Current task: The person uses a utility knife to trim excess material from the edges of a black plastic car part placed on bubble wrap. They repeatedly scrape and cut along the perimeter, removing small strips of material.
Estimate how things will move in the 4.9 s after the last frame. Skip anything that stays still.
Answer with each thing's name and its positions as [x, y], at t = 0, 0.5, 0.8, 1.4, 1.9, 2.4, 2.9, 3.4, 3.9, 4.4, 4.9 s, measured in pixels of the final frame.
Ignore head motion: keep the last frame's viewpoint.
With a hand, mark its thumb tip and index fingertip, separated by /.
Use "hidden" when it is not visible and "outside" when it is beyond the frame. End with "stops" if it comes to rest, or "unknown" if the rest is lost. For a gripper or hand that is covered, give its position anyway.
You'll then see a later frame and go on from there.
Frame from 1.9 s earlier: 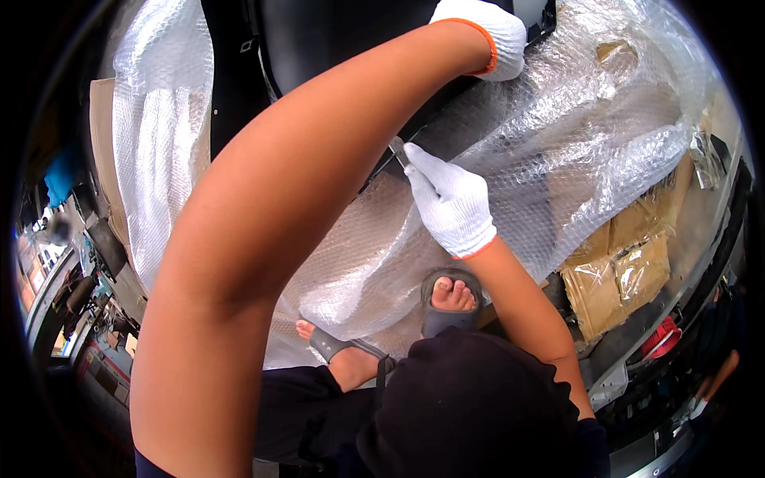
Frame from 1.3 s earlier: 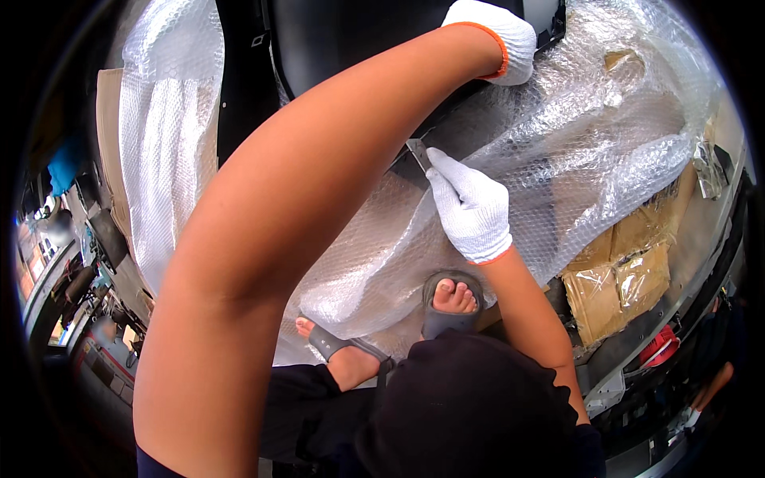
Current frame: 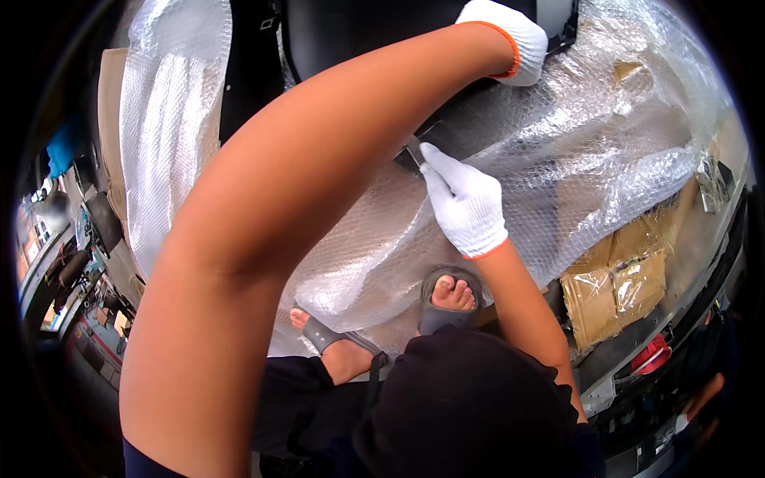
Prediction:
metal utility knife blade: [416, 152] [412, 154] [407, 153] [422, 158] [436, 156] [471, 137] [444, 139] [416, 142] [388, 146] [401, 150] [405, 153]
right hand: [427, 168]/[428, 148] [425, 170]/[424, 145] [416, 167]/[417, 145] [427, 168]/[428, 151] [454, 146]/[449, 142] [456, 130]/[460, 144] [438, 142]/[444, 147] [442, 187]/[439, 174] [450, 177]/[407, 147] [458, 186]/[411, 148] [453, 197]/[407, 160]

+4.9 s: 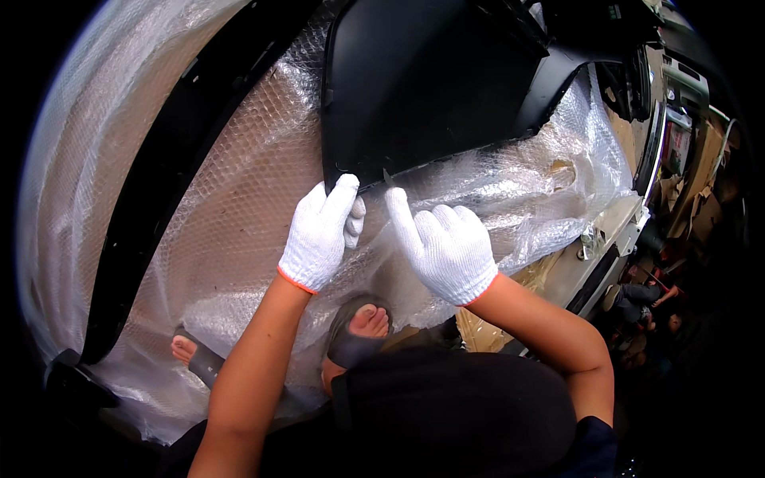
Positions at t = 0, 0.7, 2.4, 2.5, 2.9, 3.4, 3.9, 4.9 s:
metal utility knife blade: [390, 180] [424, 173] [397, 173] [401, 173] [490, 155] [424, 180] [409, 190] [440, 190]
left hand: [350, 176]/[356, 212] [345, 171]/[351, 204] [354, 174]/[353, 203] [355, 175]/[354, 203] [338, 174]/[329, 184] [351, 173]/[339, 177] [352, 180]/[348, 195] [358, 181]/[344, 201]
right hand: [419, 232]/[399, 189] [433, 223]/[421, 184] [417, 222]/[404, 182] [421, 223]/[407, 183] [486, 200]/[498, 156] [464, 212]/[454, 185] [446, 241]/[431, 201] [467, 242]/[453, 193]

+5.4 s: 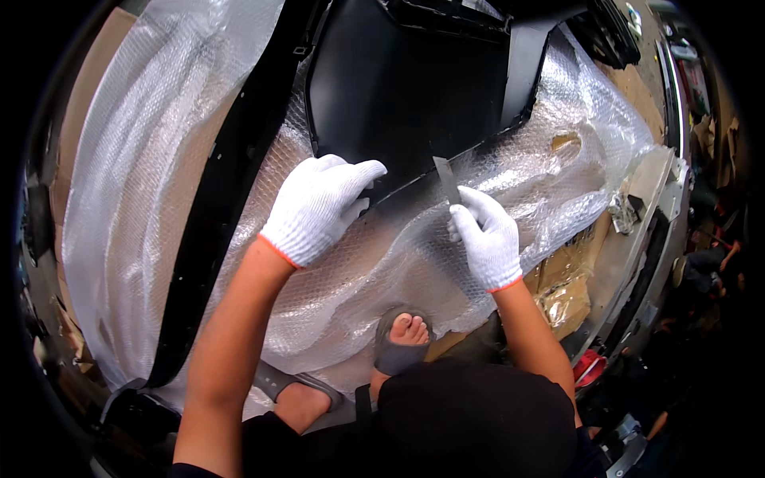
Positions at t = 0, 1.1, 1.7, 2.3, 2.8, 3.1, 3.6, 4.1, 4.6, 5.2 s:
metal utility knife blade: [448, 182] [451, 186] [406, 203] [404, 201] [402, 203] [407, 201] [416, 189] [408, 202] [400, 200] [409, 199]
left hand: [360, 200]/[374, 168] [379, 169]/[390, 149] [352, 184]/[362, 207] [374, 214]/[368, 193] [365, 189]/[366, 210] [369, 191]/[366, 209] [365, 185]/[369, 207] [365, 182]/[372, 204] stops
right hand: [455, 211]/[458, 192] [461, 215]/[465, 191] [461, 228]/[431, 200] [457, 231]/[429, 204] [448, 233]/[424, 207] [450, 234]/[431, 208] [462, 224]/[433, 191] [452, 223]/[428, 199] [442, 217]/[423, 196] [457, 215]/[433, 195]

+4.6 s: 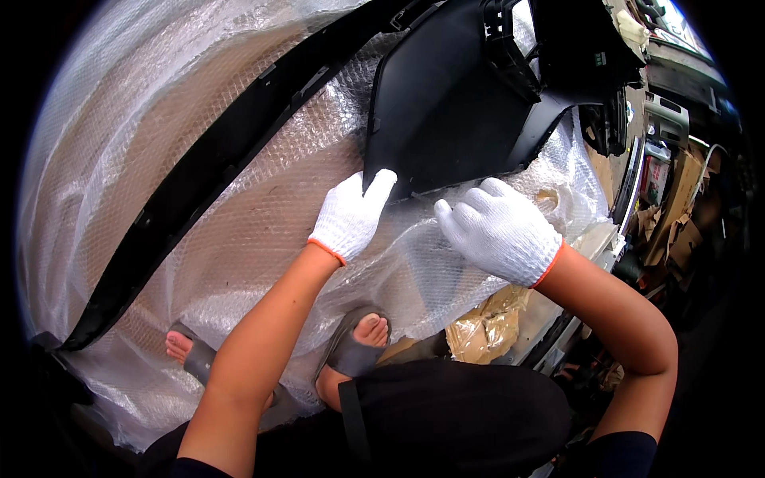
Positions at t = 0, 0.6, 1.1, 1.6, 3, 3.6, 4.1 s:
metal utility knife blade: [426, 202] [430, 203] [466, 203] [433, 242] [426, 219] [417, 233] [331, 282]
left hand: [388, 178]/[374, 194] [386, 178]/[374, 193] [383, 173]/[371, 193] [367, 172]/[358, 189] [161, 185]/[145, 170] [191, 146]/[170, 164] [192, 124]/[205, 129]
right hand: [461, 228]/[451, 205] [470, 230]/[455, 207] [492, 240]/[483, 212] [445, 267]/[436, 250] [438, 242]/[427, 228] [432, 245]/[421, 239] [359, 299]/[368, 301]

